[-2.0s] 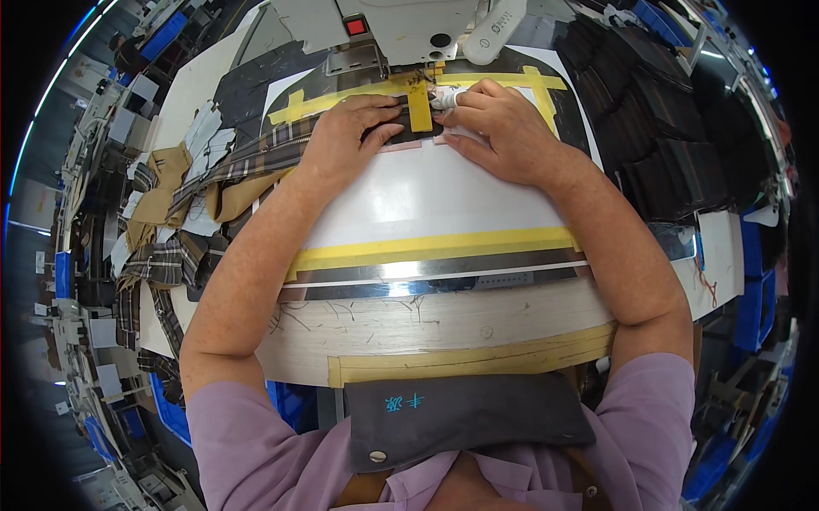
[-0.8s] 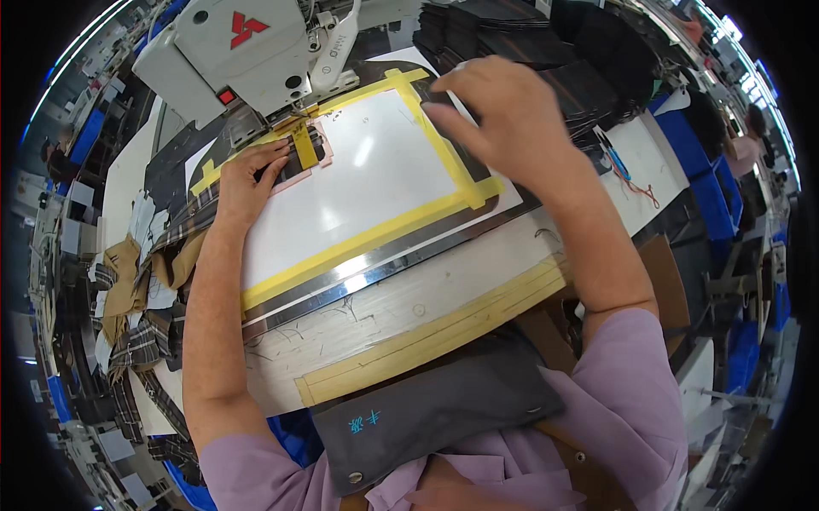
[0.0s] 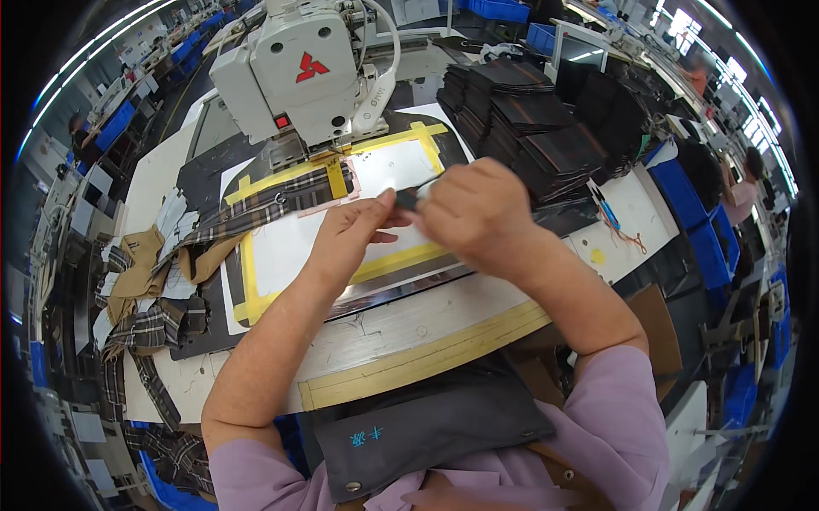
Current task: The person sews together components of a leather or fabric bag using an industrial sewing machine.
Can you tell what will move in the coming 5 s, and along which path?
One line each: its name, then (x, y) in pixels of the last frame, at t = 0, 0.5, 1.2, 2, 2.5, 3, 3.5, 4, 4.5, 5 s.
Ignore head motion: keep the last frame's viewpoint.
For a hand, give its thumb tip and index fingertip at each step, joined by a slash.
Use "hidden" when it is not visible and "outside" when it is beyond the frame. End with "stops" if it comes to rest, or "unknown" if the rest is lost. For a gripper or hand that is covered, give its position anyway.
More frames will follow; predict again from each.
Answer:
plaid zippered bag strip with tan lining: (243, 215) (216, 226) (223, 215) (220, 220) (220, 203) (208, 204) (208, 209) (211, 238) (172, 207) (210, 277)
dark rectangular fabric panel: (412, 198) (380, 181) (368, 176) (370, 170) (362, 155) (362, 146) (364, 148) (368, 167) (90, 175) (134, 273)
left hand: (379, 192)/(398, 215) (338, 198)/(323, 183) (355, 223)/(349, 185) (359, 220)/(343, 179) (347, 198)/(324, 161) (301, 159)/(290, 161) (305, 172)/(281, 162) (299, 214)/(277, 194) (91, 162)/(100, 148) (312, 230)/(294, 214)
right hand: (432, 210)/(448, 215) (400, 191)/(366, 180) (376, 175)/(352, 172) (380, 165)/(355, 166) (374, 150)/(352, 147) (375, 143)/(352, 138) (379, 148)/(355, 143) (392, 168)/(369, 152) (334, 322)/(295, 256) (327, 261)/(326, 254)

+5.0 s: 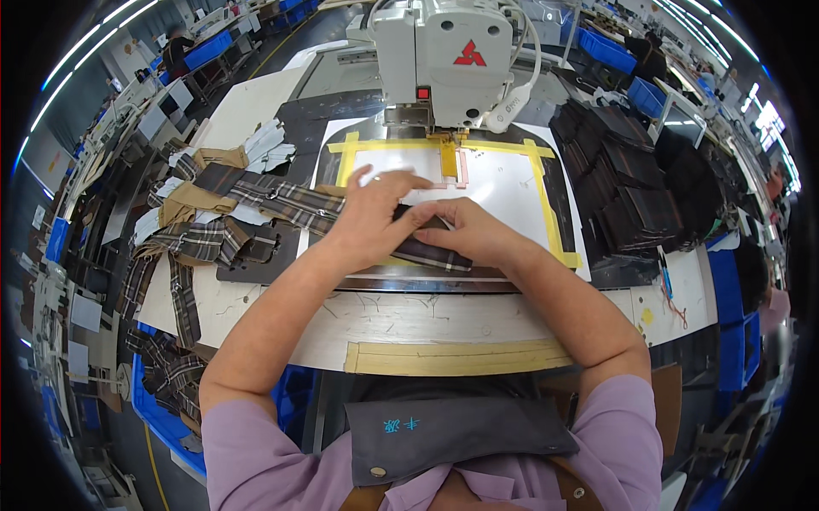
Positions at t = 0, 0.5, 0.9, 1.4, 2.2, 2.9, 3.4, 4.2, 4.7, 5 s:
plaid zippered bag strip with tan lining: (314, 207) (326, 178) (323, 164) (325, 164) (314, 169) (318, 130) (356, 170) (409, 195) (392, 168) (389, 168)
dark rectangular fabric panel: (218, 179) (219, 180) (225, 176) (228, 174) (214, 181) (375, 216) (524, 258) (488, 177) (475, 164) (471, 164)
left hand: (420, 201)/(405, 180) (418, 160)/(393, 165) (417, 153)/(391, 150) (416, 155)/(390, 151) (406, 150)/(380, 140) (281, 136)/(286, 126) (334, 167)/(303, 119) (466, 253)/(477, 223) (457, 223)/(447, 214) (466, 221)/(449, 209)
right hand: (421, 235)/(418, 230) (471, 189)/(468, 177) (463, 191)/(461, 176) (462, 190)/(462, 177) (467, 188)/(466, 174) (474, 221)/(468, 208) (520, 217)/(479, 208) (479, 187)/(478, 163) (482, 186)/(466, 167) (475, 182)/(462, 168)

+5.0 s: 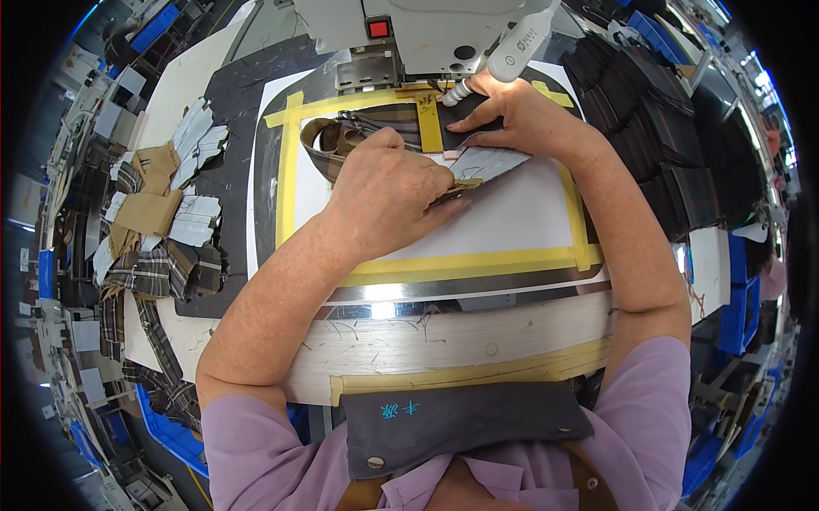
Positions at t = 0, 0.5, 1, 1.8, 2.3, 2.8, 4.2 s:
plaid zippered bag strip with tan lining: (348, 141) (341, 140) (358, 132) (354, 107) (381, 112) (381, 105) (603, 376)
dark rectangular fabric panel: (463, 121) (461, 126) (464, 124) (457, 103) (457, 85) (470, 88) (673, 424)
left hand: (461, 209)/(437, 191) (463, 206)/(444, 150) (468, 201)/(449, 149) (456, 164)/(420, 139) (357, 78)/(340, 74) (347, 94)/(346, 78) (520, 380)/(543, 325)
right hand: (471, 146)/(451, 126) (470, 143)/(451, 125) (468, 139)/(456, 121) (460, 116)/(453, 100) (453, 101)/(449, 83) (463, 104)/(451, 73) (684, 433)/(695, 407)

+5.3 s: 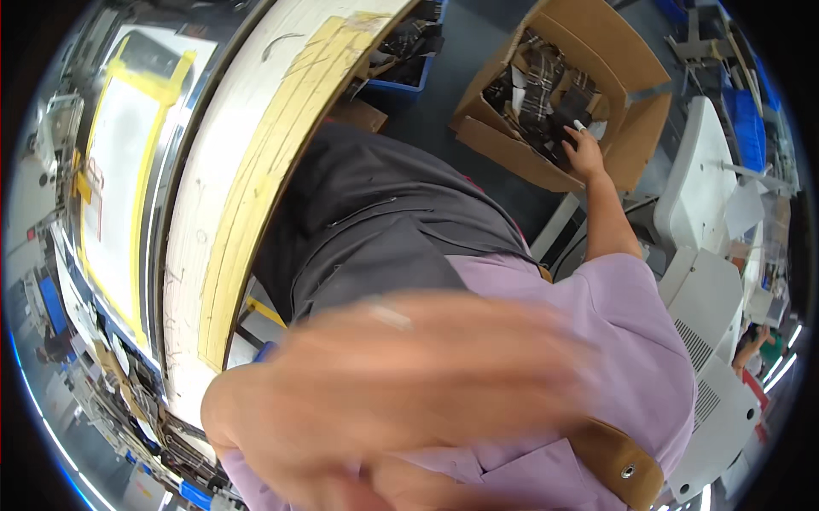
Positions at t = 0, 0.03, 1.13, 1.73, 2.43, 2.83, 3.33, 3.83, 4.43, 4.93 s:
plaid zippered bag strip with tan lining: (540, 92) (538, 90) (579, 95) (579, 95) (575, 97) (579, 96) (574, 94) (540, 127) (523, 131) (519, 127)
dark rectangular fabric panel: (572, 109) (570, 110) (570, 118) hidden hidden hidden (597, 93) (572, 130) hidden hidden
sewn plaid fabric loop: hidden hidden (530, 88) (535, 125) (524, 137) (524, 137) (524, 137) hidden hidden hidden
left hand: (283, 461)/(444, 362) (327, 501)/(507, 411) (344, 99)/(346, 2) (347, 88)/outside (345, 83)/(345, 2) (343, 84)/(344, 3) (347, 83)/(348, 1) (348, 84)/(350, 3) (348, 81)/(345, 1) (341, 82)/(342, 2)
right hand: (564, 145)/(567, 128) (560, 140)/(562, 123) (523, 112)/(531, 116) (573, 135)/(574, 128) (558, 108)/(561, 114) (554, 99)/(556, 114) (603, 98)/(608, 103) (583, 132)/(586, 123) (497, 133)/(493, 120) (530, 96)/(537, 93)

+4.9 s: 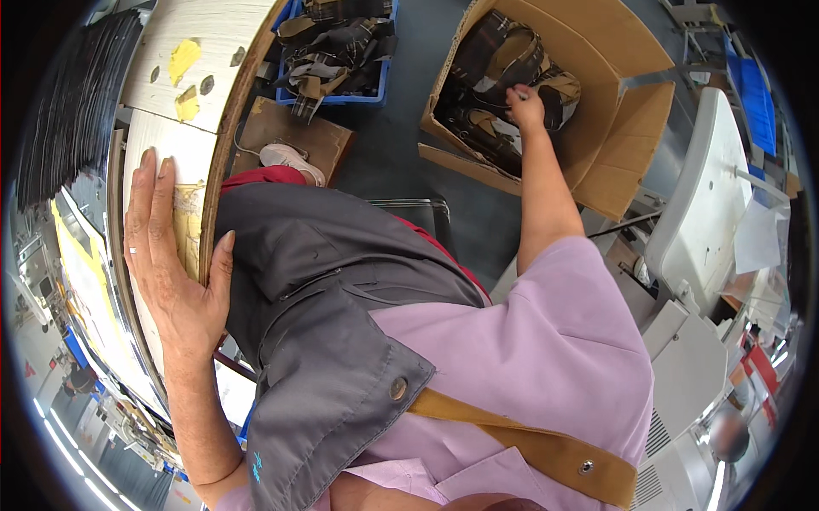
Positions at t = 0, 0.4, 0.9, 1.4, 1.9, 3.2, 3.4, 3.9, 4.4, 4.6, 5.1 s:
sewn plaid fabric loop: (514, 64) (513, 57) (519, 145) (486, 132) (481, 127) (495, 142) hidden hidden hidden hidden hidden
sewn plaid fabric loop: hidden hidden (512, 72) (512, 72) (512, 72) (502, 59) (505, 127) (492, 125) hidden hidden hidden
left hand: (215, 229)/(165, 159) (217, 229)/(169, 159) (219, 229)/(169, 158) (216, 228)/(168, 158) (211, 231)/(164, 162) (210, 235)/(166, 162) (211, 225)/(168, 152) (216, 229)/(173, 154) (233, 225)/(176, 151) (262, 200)/(197, 132) (191, 306)/(137, 280)
right hand: (502, 91)/(511, 84) (510, 60)/(513, 63) (559, 147)/(564, 155) (475, 150)/(485, 131) (458, 136)/(465, 126) (527, 48)/(518, 56) (542, 133)/(546, 142) (475, 142)/(486, 126) (453, 104)/(456, 109) (472, 104)/(472, 107) (380, 77)/(380, 74)

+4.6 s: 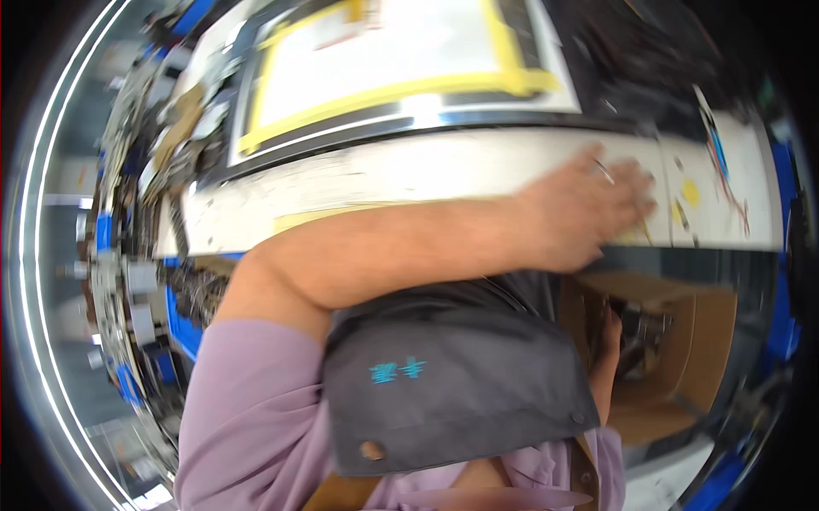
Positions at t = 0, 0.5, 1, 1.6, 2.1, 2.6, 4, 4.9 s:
plaid zippered bag strip with tan lining: hidden (170, 181) (161, 184) (124, 164) (216, 117) (236, 74) (236, 60) (234, 63)
left hand: (592, 246)/(642, 200) (544, 228)/(567, 171) (199, 151)/(204, 129) (144, 105)/(152, 105) (313, 83)/(305, 81) (336, 33)/(325, 40) (330, 50)/(337, 33) (330, 42)/(336, 33)
right hand: (602, 301)/(598, 301) (653, 272)/(647, 265) (498, 154)/(487, 140) (371, 127)/(350, 118) (349, 78)/(359, 66) (382, 36)/(382, 27) (383, 34)/(381, 24) (388, 29)/(383, 22)

